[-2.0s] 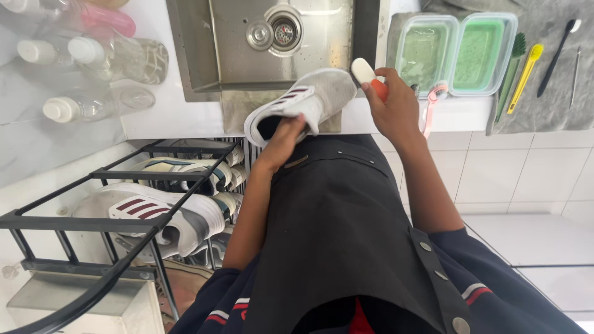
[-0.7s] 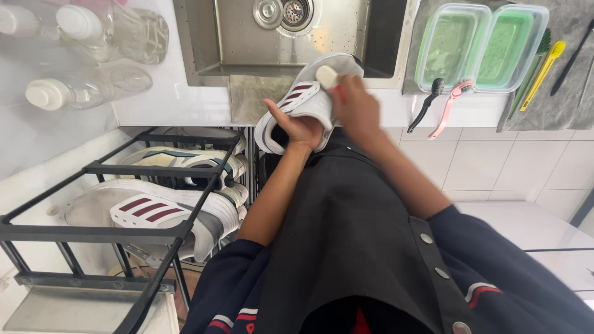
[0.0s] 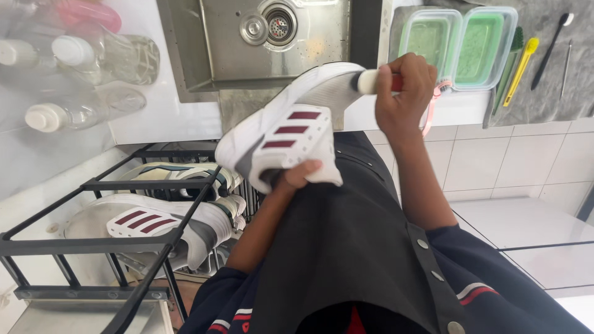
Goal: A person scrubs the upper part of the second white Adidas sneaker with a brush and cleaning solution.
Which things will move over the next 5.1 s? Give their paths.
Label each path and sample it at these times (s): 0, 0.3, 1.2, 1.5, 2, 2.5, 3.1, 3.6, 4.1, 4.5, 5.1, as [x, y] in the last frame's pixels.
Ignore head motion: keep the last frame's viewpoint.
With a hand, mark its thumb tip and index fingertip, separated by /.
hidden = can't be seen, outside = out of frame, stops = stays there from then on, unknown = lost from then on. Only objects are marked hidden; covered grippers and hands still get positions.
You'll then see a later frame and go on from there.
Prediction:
white sneaker with maroon stripes: [290, 128] [308, 144] [328, 153] [322, 146] [324, 132] [336, 143] [335, 145] [345, 142] [365, 140] [374, 127] [342, 128]
white scrub brush with orange handle: [388, 83] [381, 120] [412, 110] [432, 114] [463, 83] [464, 82] [426, 121] [449, 123] [461, 107] [483, 60] [408, 66]
left hand: [320, 165]/[323, 143] [350, 197]/[351, 161] [365, 149]/[353, 153] [362, 194]/[369, 155] [340, 196]/[332, 141] [326, 186]/[352, 145] [337, 187]/[363, 145] [333, 189]/[352, 129] [330, 179]/[347, 132] [325, 156]/[352, 124] [312, 116]/[328, 118]
right hand: [379, 71]/[386, 87] [389, 91]/[395, 131] [430, 81]/[438, 123] [431, 87]/[443, 130] [445, 78]/[454, 114] [436, 77]/[443, 97] [392, 110]/[416, 143] [404, 137]/[418, 146] [439, 94]/[458, 129] [488, 31]/[498, 78] [394, 38]/[423, 71]

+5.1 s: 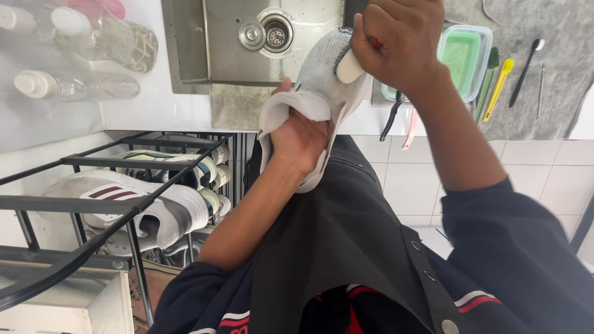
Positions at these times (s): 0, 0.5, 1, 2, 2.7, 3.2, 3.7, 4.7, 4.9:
white sneaker with maroon stripes: [317, 104] [313, 100] [315, 112] [314, 115] [315, 108] [315, 104] [313, 100] [311, 91] [310, 99]
white scrub brush with orange handle: [376, 45] hidden hidden [382, 82] [397, 56] [376, 52] [388, 50] [382, 51] [372, 69]
left hand: [289, 89]/[305, 94] [302, 121]/[311, 112] [303, 131]/[315, 117] [298, 133]/[310, 125] [296, 127]/[310, 116] [303, 126]/[317, 106] [302, 121]/[317, 106] [287, 115]/[304, 95] [287, 119]/[306, 102]

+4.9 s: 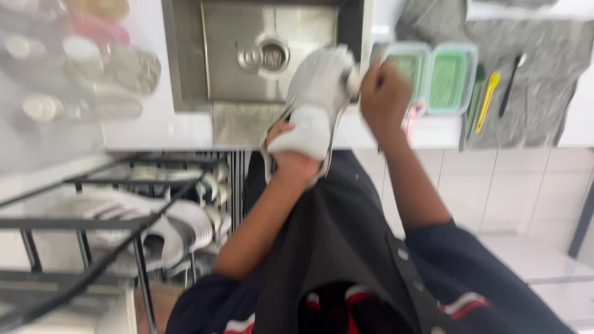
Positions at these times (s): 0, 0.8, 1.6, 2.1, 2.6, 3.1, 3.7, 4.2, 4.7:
white scrub brush with orange handle: [373, 82] [360, 95] [371, 96] [367, 91] [367, 90] [364, 89] [369, 82] [371, 89] [364, 87]
left hand: [290, 131]/[308, 114] [291, 129]/[300, 120] [298, 129]/[311, 118] [301, 134]/[320, 122] [306, 136]/[322, 116] [313, 136]/[323, 125] [311, 135]/[323, 118] [299, 133]/[313, 116] [296, 135]/[312, 121]
right hand: [374, 70]/[377, 94] [365, 76]/[372, 102] [374, 78]/[381, 104] [378, 68]/[384, 98] [351, 67]/[360, 92] [351, 60]/[359, 65] [352, 67]/[362, 83] [368, 94]/[375, 76] [353, 95]/[360, 91]

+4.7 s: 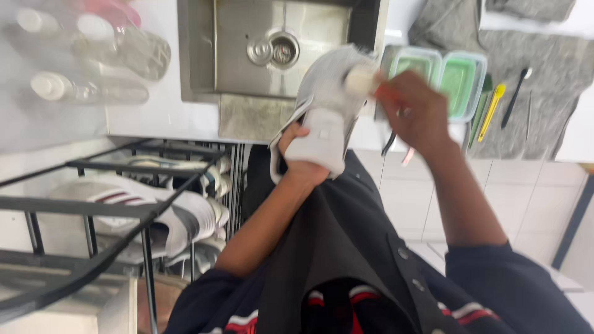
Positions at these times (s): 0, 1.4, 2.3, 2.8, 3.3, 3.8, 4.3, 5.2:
white sneaker with maroon stripes: [325, 113] [332, 117] [339, 111] [343, 110] [306, 110] [340, 146] [339, 145] [358, 144]
white scrub brush with orange handle: [382, 91] [382, 94] [414, 80] [410, 78] [470, 96] [386, 143] [389, 155] [435, 156]
left hand: [308, 135]/[325, 122] [319, 140]/[332, 118] [322, 131]/[337, 120] [336, 137]/[346, 127] [318, 139]/[330, 123] [350, 149]/[329, 161] [356, 156]/[336, 175] [311, 101]/[349, 113]
right hand: [371, 98]/[378, 95] [370, 105]/[377, 108] [401, 87]/[408, 92] [400, 84]/[406, 90] [456, 82]/[464, 96] [372, 128]/[393, 141] [386, 139]/[403, 154] [403, 219]/[429, 105]

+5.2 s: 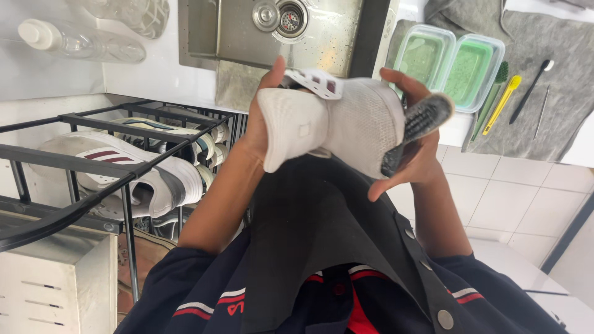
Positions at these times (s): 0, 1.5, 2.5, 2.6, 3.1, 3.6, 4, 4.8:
white sneaker with maroon stripes: [332, 121] [367, 120] [341, 133] [341, 136] [336, 143] [331, 140] [334, 119] [347, 117]
white scrub brush with orange handle: [410, 141] [459, 114] [457, 76] [445, 92] [397, 95] [377, 107] [512, 58] [501, 71]
left hand: [283, 69]/[329, 87] [317, 144]/[328, 122] [335, 131]/[313, 147] [335, 126]/[318, 144] [338, 119]/[311, 134] [339, 112]/[314, 129] [323, 106]/[305, 126] [336, 102]/[321, 121]
right hand: [372, 202]/[410, 85] [425, 158]/[443, 84] [471, 84]/[445, 83] [443, 87]/[437, 82] [389, 89]/[404, 95] [371, 92]/[386, 95] [516, 36]/[523, 67] [514, 57]/[511, 79]

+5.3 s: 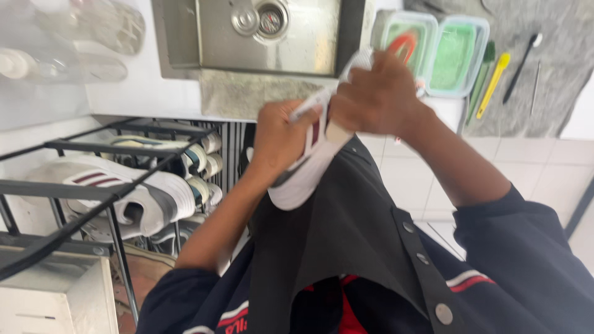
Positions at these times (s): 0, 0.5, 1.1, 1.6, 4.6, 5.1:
white sneaker with maroon stripes: [317, 135] [315, 139] [323, 129] [316, 135] [324, 133] [332, 141]
white scrub brush with orange handle: [369, 89] [372, 78] [390, 52] [373, 78] [385, 66] hidden
left hand: [315, 110]/[297, 134] [315, 114]/[289, 136] [316, 119]/[289, 142] [314, 115]/[290, 141] [319, 123]/[301, 146] [326, 136]/[320, 155]
right hand: [359, 75]/[371, 74] [362, 69]/[359, 73] [373, 59]/[385, 78] [361, 81]/[378, 97] [388, 50]/[402, 67] unknown

